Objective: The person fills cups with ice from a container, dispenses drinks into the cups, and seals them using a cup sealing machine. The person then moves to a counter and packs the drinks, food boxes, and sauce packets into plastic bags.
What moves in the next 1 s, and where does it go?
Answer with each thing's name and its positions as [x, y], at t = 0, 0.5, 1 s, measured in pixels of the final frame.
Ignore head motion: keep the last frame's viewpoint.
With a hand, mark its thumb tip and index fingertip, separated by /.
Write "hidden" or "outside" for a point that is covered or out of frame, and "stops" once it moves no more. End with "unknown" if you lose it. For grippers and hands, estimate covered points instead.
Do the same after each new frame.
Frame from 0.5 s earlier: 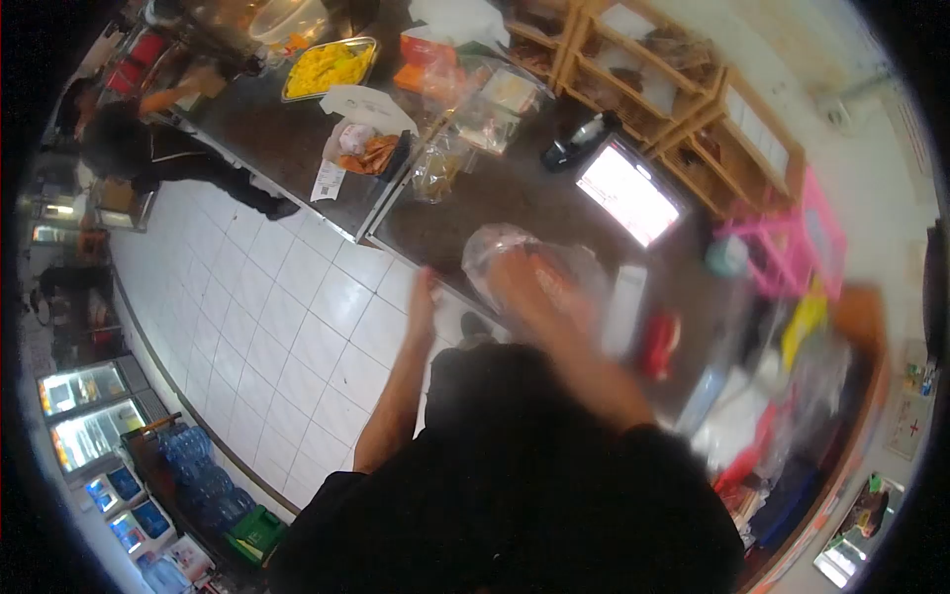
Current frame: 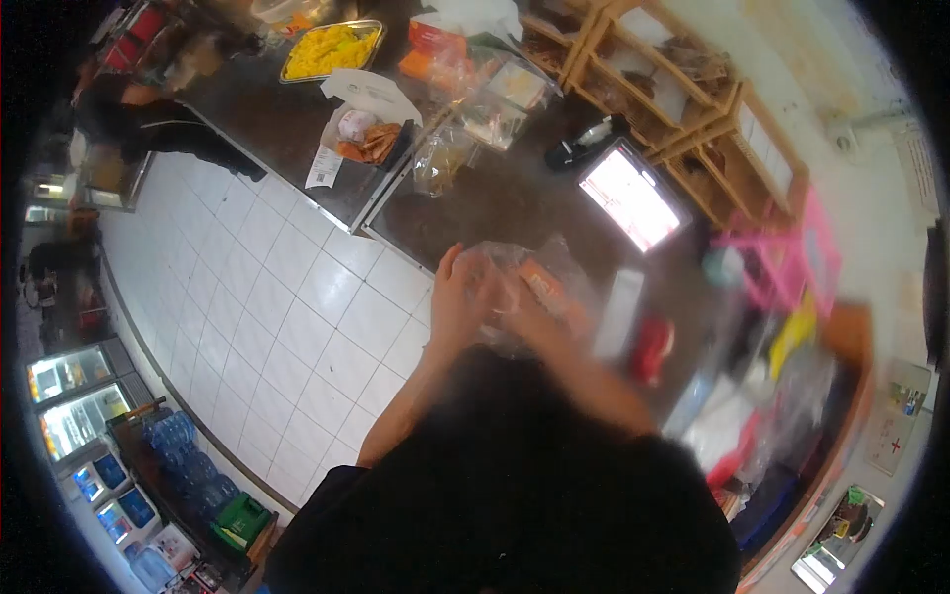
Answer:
clear plastic bag with food box: [522, 294] [474, 292] [515, 299]
left hand: [486, 276]/[471, 250] [487, 301]/[479, 290] [463, 253]/[465, 265]
right hand: [479, 313]/[484, 277] [419, 147]/[447, 119] [442, 162]/[462, 122]

